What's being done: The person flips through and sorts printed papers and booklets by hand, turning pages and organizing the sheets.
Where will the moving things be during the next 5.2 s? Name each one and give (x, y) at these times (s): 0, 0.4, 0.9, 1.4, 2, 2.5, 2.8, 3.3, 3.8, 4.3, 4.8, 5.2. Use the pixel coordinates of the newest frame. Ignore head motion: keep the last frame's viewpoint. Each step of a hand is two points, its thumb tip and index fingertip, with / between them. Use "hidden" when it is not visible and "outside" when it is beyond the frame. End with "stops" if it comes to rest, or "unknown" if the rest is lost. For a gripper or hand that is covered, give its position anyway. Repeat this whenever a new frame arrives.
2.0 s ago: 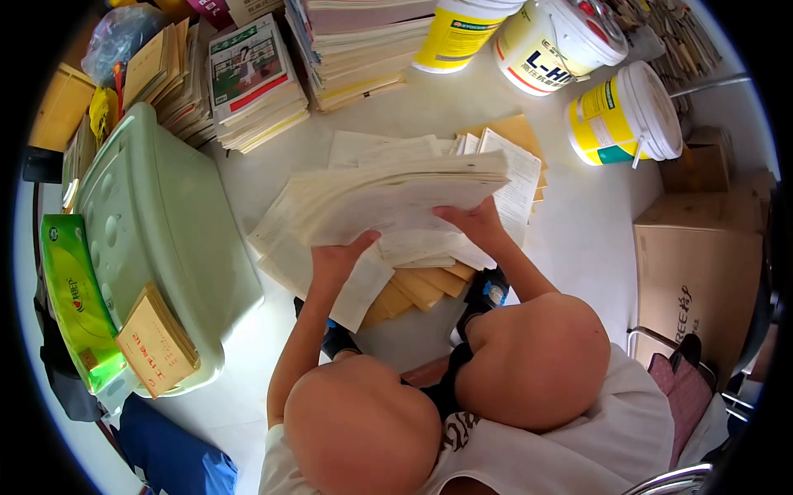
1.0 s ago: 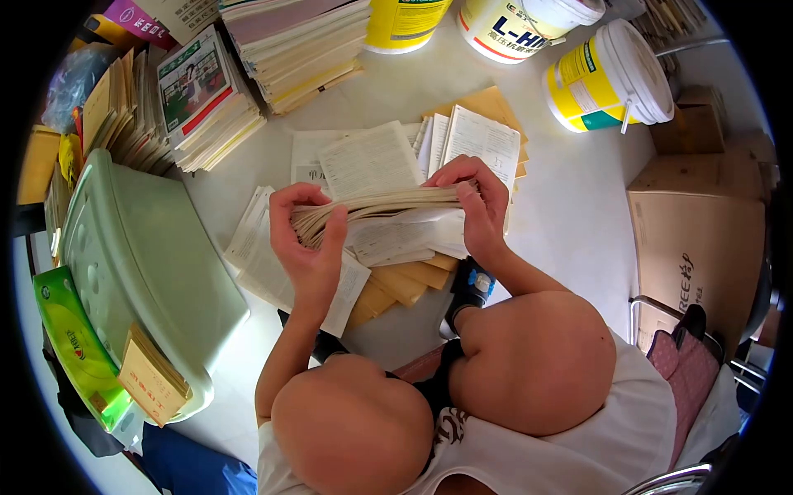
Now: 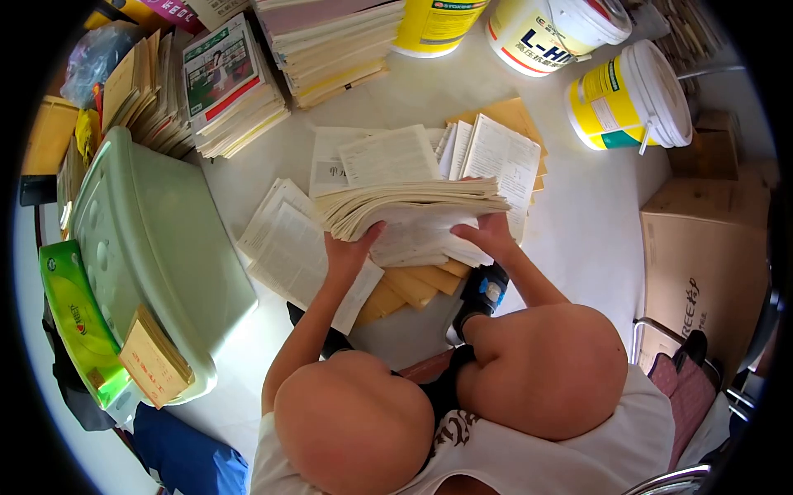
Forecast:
thick stack of printed sheets: (415, 213) (410, 206) (317, 171) (203, 102) (207, 113) (207, 113) (207, 113) hidden hidden hidden hidden hidden
bundle of printed sheets: (301, 254) (301, 254) (301, 254) (301, 254) (301, 254) (301, 254) (290, 259) (283, 263) (286, 258) (283, 255) stops
left hand: (381, 227)/(363, 204) (383, 227)/(367, 205) (291, 219)/(283, 201) (198, 156)/(192, 149) (216, 170)/(214, 170) (277, 283)/(265, 282) (264, 279)/(270, 274) (274, 274)/(273, 271) (283, 274)/(272, 266) (283, 271)/(274, 263) (277, 266)/(274, 261) (272, 269)/(274, 262)
right hand: (449, 220)/(458, 186) (430, 215)/(439, 186) (369, 199)/(370, 170) (249, 116)/(255, 94) (264, 99)/(274, 103) (292, 273)/(295, 258) (279, 289)/(285, 273) (268, 245)/(260, 236) (272, 270)/(273, 251) (276, 266)/(274, 252) (282, 252)/(276, 242) (270, 265)/(273, 247)

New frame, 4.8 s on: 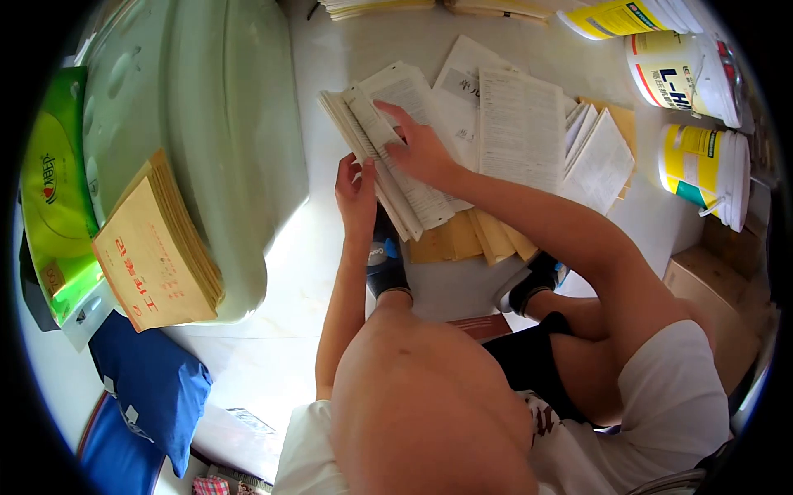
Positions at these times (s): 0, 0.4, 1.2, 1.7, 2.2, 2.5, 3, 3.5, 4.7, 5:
right hand: (388, 147)/(379, 132) (369, 156)/(371, 136) (381, 147)/(370, 133) (371, 155)/(369, 139) (377, 155)/(365, 142) (365, 159)/(369, 138) (371, 158)/(369, 138) (380, 156)/(363, 121) (368, 162)/(368, 140) (367, 157)/(370, 139)

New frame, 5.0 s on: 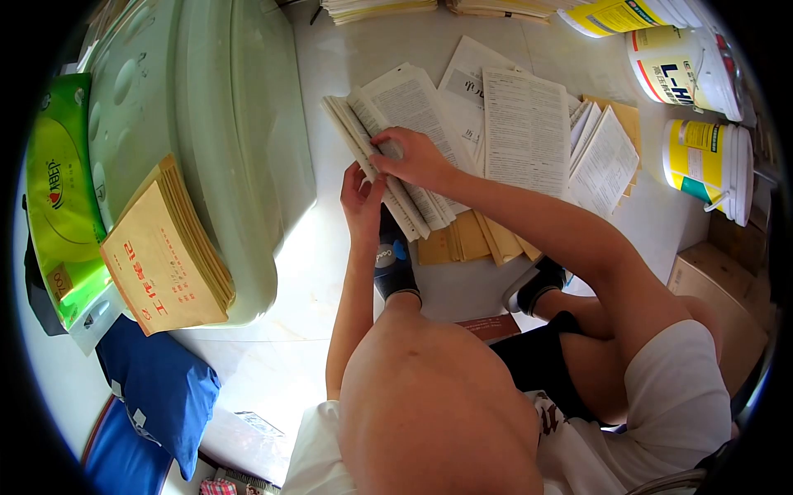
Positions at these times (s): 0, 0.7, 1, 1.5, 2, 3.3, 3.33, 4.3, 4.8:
left hand: (379, 177)/(366, 158) (376, 178)/(362, 160) (374, 178)/(361, 160) (373, 183)/(369, 157) (371, 182)/(357, 155) (373, 175)/(345, 155) stops

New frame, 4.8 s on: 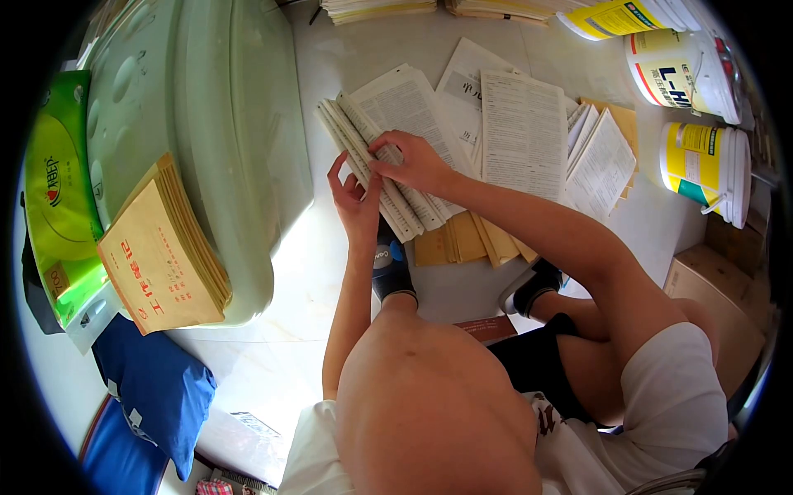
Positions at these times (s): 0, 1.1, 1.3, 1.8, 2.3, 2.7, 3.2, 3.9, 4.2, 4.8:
bundle of printed sheets: (394, 142) (395, 143) (395, 142) (395, 143) (394, 142) (396, 143) (398, 148) outside outside outside
left hand: (376, 172)/(346, 155) (380, 175)/(348, 153) (381, 175)/(348, 154) (374, 172)/(348, 154) (377, 173)/(349, 155) (369, 169)/(337, 151) (367, 168)/(358, 149) outside outside outside
right hand: (374, 166)/(373, 152) (376, 159)/(378, 150) (379, 166)/(381, 154) (384, 160)/(379, 154) (375, 166)/(379, 152) (385, 155)/(385, 136) (433, 105)/(440, 84) (548, 25)/outside outside (483, 9)/(477, 23)

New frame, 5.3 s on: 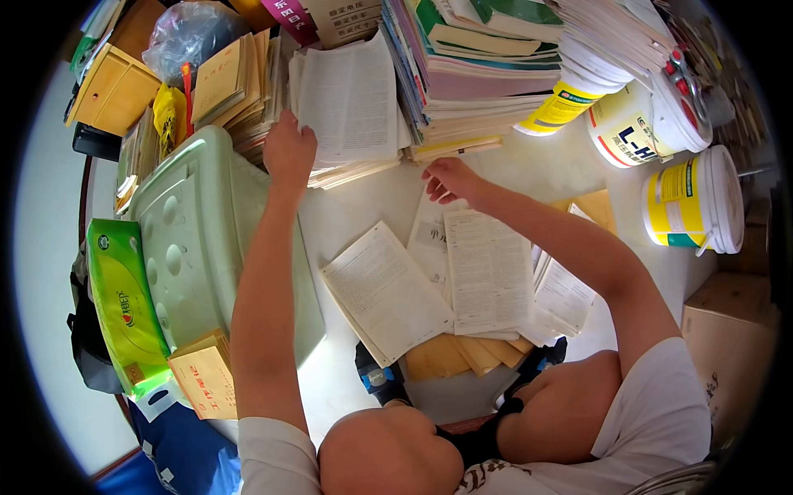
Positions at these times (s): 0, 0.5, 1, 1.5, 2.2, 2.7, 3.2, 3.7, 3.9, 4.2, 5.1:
thick stack of printed sheets: (296, 80) (299, 96) (381, 205) (466, 273) (497, 290) (491, 297) (473, 229) (126, 256) (165, 231) (175, 208) (180, 202)
bundle of printed sheets: (349, 101) (350, 101) (380, 194) hidden hidden hidden hidden hidden hidden hidden hidden
left hand: (308, 131)/(294, 124) (319, 133)/(299, 135) (364, 258)/(351, 242) (427, 288)/(406, 261) (437, 293)/(414, 262) (465, 301)/(439, 286) (433, 297)/(424, 269) (143, 285)/(136, 268) (169, 256)/(167, 245) (161, 244)/(169, 235) (168, 223)/(153, 203)
right hand: (426, 167)/(425, 179) (414, 147)/(412, 167) (419, 200)/(412, 191) (492, 300)/(495, 275) (507, 309)/(519, 270) (510, 298)/(514, 289) (491, 269)/(497, 246) (163, 173)/(188, 135) (198, 157)/(210, 135) (203, 131)/(208, 114) (188, 193)/(177, 163)

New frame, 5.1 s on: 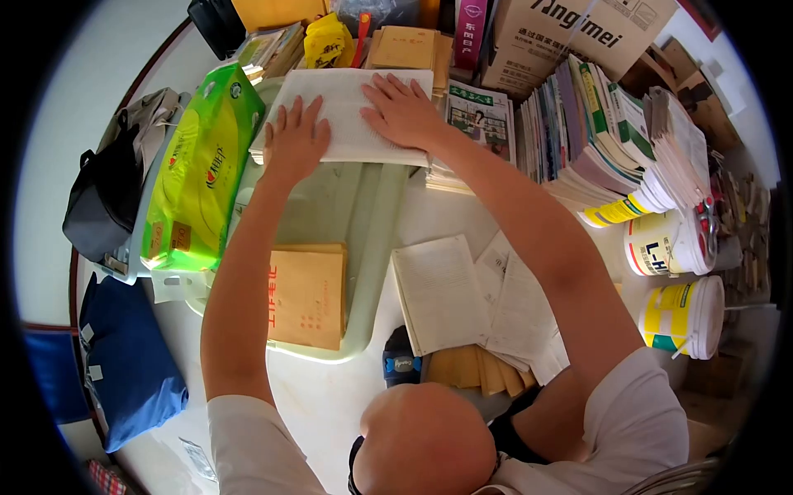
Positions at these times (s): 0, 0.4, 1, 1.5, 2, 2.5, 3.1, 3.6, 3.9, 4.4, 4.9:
thin pile of printed sheets: (440, 293) (440, 293) (440, 293) (446, 292) (446, 291) (443, 290) (446, 290) (444, 290) (445, 290) (447, 302) (448, 308)
left hand: (321, 125)/(315, 98) (425, 317)/(442, 292) (407, 292)/(386, 280) (417, 291)/(424, 294) (428, 290)/(426, 282) (429, 292)/(426, 285) (429, 291)/(426, 281) (426, 290)/(425, 284) (429, 291)/(427, 282) (430, 296)/(429, 290) (433, 303)/(434, 297)
right hand: (365, 114)/(367, 85) (461, 184)/(461, 176) (429, 299)/(434, 284) (425, 286)/(433, 272) (428, 281)/(429, 270) (438, 280)/(440, 274) (431, 281)/(433, 270) (437, 278)/(438, 259) (432, 282)/(431, 271) (446, 289)/(441, 272) (441, 297)/(438, 288)

